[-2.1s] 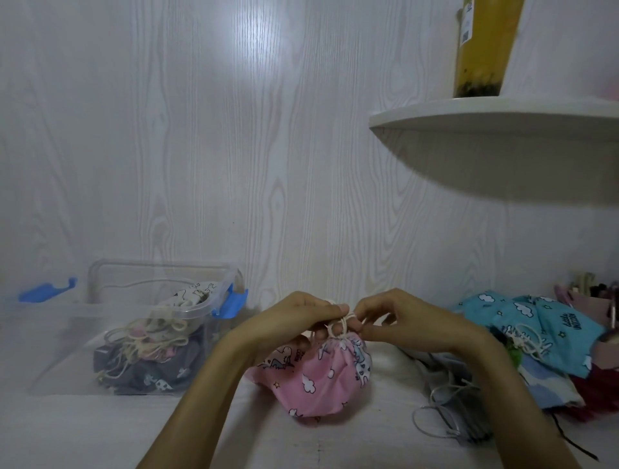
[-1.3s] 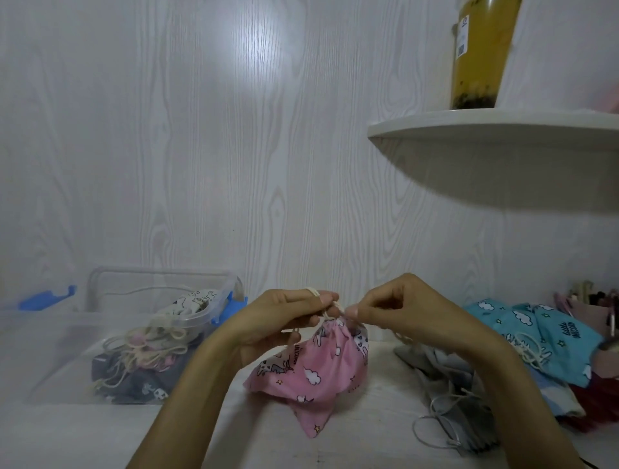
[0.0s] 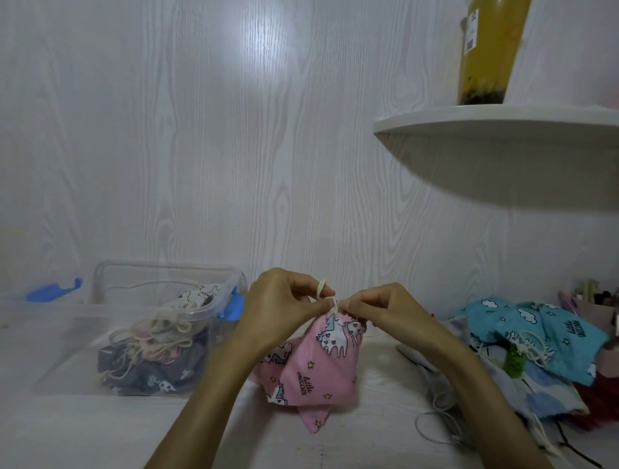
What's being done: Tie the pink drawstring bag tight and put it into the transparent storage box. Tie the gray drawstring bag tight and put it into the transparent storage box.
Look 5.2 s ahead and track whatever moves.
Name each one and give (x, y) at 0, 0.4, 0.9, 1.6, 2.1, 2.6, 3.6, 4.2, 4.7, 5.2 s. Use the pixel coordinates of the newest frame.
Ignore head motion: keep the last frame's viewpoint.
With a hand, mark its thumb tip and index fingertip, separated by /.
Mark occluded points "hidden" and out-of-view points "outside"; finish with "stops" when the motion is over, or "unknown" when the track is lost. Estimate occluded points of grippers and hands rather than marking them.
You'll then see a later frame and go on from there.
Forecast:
pink unicorn drawstring bag: (317, 369) (321, 369) (321, 366) (323, 369) (314, 396) (280, 327) (80, 348) stops
plain gray drawstring bag: (447, 379) (447, 379) (447, 379) (447, 379) (447, 379) (447, 379) (447, 379) (507, 402) (420, 376) (292, 387)
left hand: (339, 299)/(337, 294) (341, 303)/(334, 300) (322, 297)/(322, 296) (332, 298)/(330, 299) (297, 371)/(277, 375) (259, 312)/(242, 301) (159, 268)/(167, 269) (480, 419)/(456, 379) (372, 321)/(370, 329) (310, 354)/(309, 344)
right hand: (337, 302)/(332, 315) (341, 302)/(334, 305) (352, 304)/(356, 305) (362, 264)/(378, 314) (316, 371)/(323, 325) (297, 319)/(286, 300) (238, 291)/(224, 293) (494, 419)/(489, 371) (405, 327)/(401, 328) (339, 346)/(339, 343)

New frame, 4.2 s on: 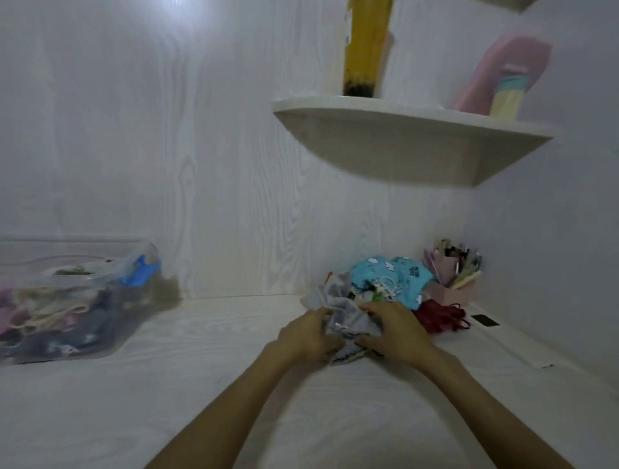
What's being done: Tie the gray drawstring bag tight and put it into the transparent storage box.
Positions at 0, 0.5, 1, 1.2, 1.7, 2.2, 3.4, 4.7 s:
plain gray drawstring bag: (344, 321) (282, 309) (180, 324) (204, 348) (208, 311) (232, 314) (228, 344) (222, 342)
left hand: (344, 341)/(335, 317) (265, 277)/(265, 284) (207, 305)/(206, 298) (199, 384)/(218, 342) (192, 302)/(191, 305) (198, 317)/(209, 298) (126, 367)/(138, 349) (192, 359)/(201, 396)
right hand: (352, 339)/(356, 308) (293, 279)/(289, 281) (234, 297)/(235, 296) (251, 376)/(242, 342) (228, 302)/(225, 306) (259, 300)/(264, 296) (296, 337)/(310, 328) (227, 375)/(229, 398)

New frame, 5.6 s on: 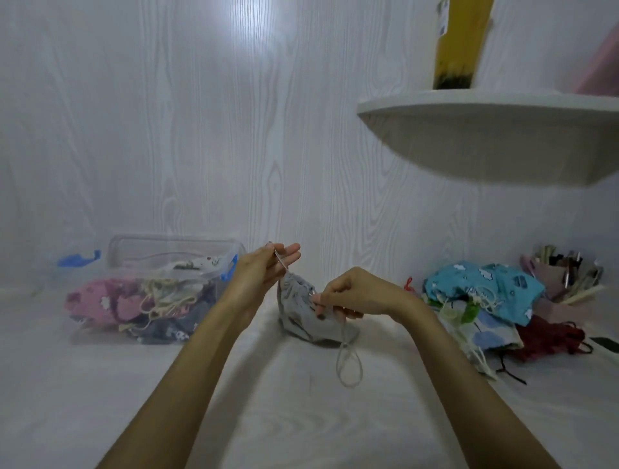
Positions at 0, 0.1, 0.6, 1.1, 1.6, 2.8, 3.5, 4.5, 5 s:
plain gray drawstring bag: (308, 314) (310, 312) (313, 323) (319, 336) (318, 325) (311, 318) (315, 314) (317, 309) (315, 324)
left hand: (272, 246)/(290, 248) (278, 240)/(294, 242) (318, 272)/(327, 283) (328, 282)/(337, 300) (316, 270)/(324, 281) (308, 270)/(308, 257) (310, 265)/(310, 255) (278, 246)/(276, 256) (297, 246)/(299, 266)
right hand: (310, 296)/(318, 314) (311, 290)/(316, 308) (323, 271)/(329, 290) (317, 257)/(320, 239) (333, 264)/(329, 272) (312, 278)/(308, 282) (325, 249)/(325, 263) (353, 243)/(363, 256) (304, 277)/(302, 279)

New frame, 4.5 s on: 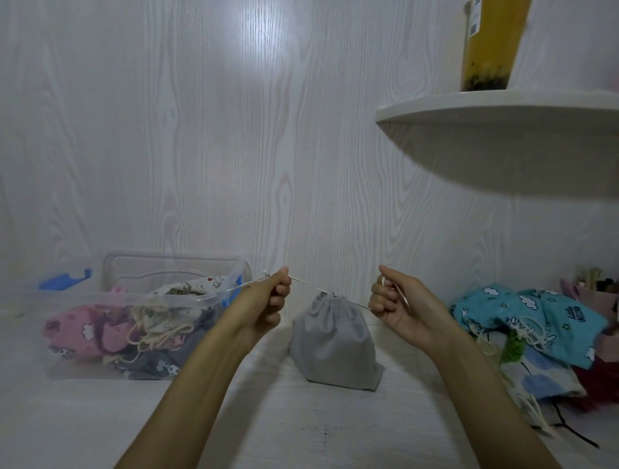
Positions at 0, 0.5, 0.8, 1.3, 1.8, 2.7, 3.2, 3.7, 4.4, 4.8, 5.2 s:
plain gray drawstring bag: (334, 345) (332, 364) (329, 360) (323, 351) (331, 385) (331, 359) (330, 355) (326, 359) (324, 355) (325, 355) (329, 344)
left hand: (288, 268)/(286, 281) (310, 270)/(312, 293) (331, 306)/(332, 298) (300, 276)/(315, 279) (356, 335)/(356, 353) (325, 299)/(334, 316) (329, 306)/(334, 304) (331, 315)/(325, 312) (318, 294)/(319, 289) (322, 295)/(319, 294) (310, 287)/(312, 293)
right hand: (375, 267)/(389, 283) (319, 307)/(316, 309) (317, 295)/(315, 293) (354, 277)/(349, 298) (368, 239)/(370, 268) (344, 303)/(342, 312) (360, 308)/(356, 312) (327, 312)/(317, 309) (322, 301)/(318, 309) (325, 296)/(322, 302) (349, 288)/(351, 293)

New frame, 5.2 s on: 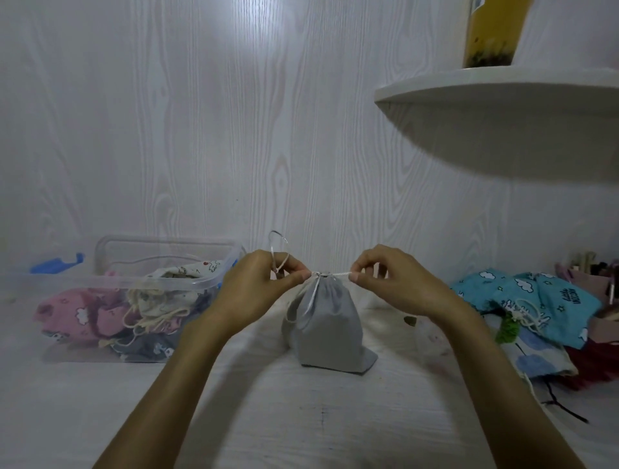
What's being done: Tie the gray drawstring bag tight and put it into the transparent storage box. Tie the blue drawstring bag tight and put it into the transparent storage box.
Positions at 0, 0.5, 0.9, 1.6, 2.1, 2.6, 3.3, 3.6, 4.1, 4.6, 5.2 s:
plain gray drawstring bag: (326, 327) (327, 337) (327, 347) (332, 350) (247, 213) (194, 269) (172, 280) stops
blue unicorn drawstring bag: (526, 303) (526, 303) (526, 303) (526, 303) (526, 303) (526, 303) (526, 303) (526, 303) (523, 290) (463, 234) (282, 332)
left hand: (307, 271)/(309, 276) (312, 280)/(313, 287) (315, 298)/(313, 302) (312, 368)/(312, 330) (220, 217)/(217, 188) (170, 265)/(179, 257) (235, 261)/(239, 262) (423, 330)/(428, 334) (510, 283)/(489, 297) (426, 189)/(415, 196) (302, 283)/(308, 293)
right hand: (346, 271)/(348, 276) (340, 255)/(359, 294) (336, 291)/(341, 313) (330, 353)/(336, 330) (252, 201)/(261, 176) (211, 252)/(197, 255) (322, 282)/(308, 291) (491, 318)/(478, 302) (543, 268)/(538, 268) (496, 185)/(491, 185) (371, 292)/(369, 290)

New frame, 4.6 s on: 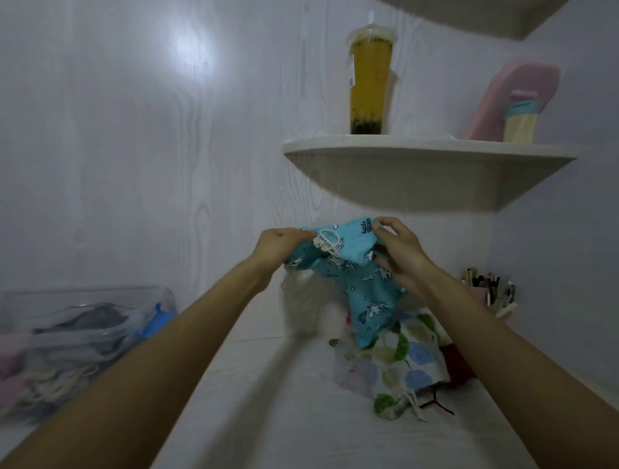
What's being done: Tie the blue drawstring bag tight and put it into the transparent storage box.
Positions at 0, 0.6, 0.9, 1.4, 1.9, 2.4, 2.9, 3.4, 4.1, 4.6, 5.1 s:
blue unicorn drawstring bag: (350, 266) (193, 370) (216, 381) (201, 408) (210, 428) (204, 431) (205, 416) (194, 430) (199, 407) (223, 353) (218, 363)
left hand: (315, 231)/(312, 236) (205, 323)/(211, 332) (209, 392)/(220, 376) outside outside outside/(98, 443) (132, 463)/outside outside/(89, 467) (160, 390)/(166, 388) (195, 303)/(198, 307) (213, 291)/(220, 287)
right hand: (372, 224)/(368, 224) (280, 322)/(278, 321) (213, 400)/(234, 352) (274, 397)/(273, 385) (353, 449)/(349, 446) (350, 436)/(336, 410) (294, 455)/(306, 467) outside/(308, 448) (245, 390)/(244, 419) (268, 303)/(268, 314) (219, 319)/(226, 310)

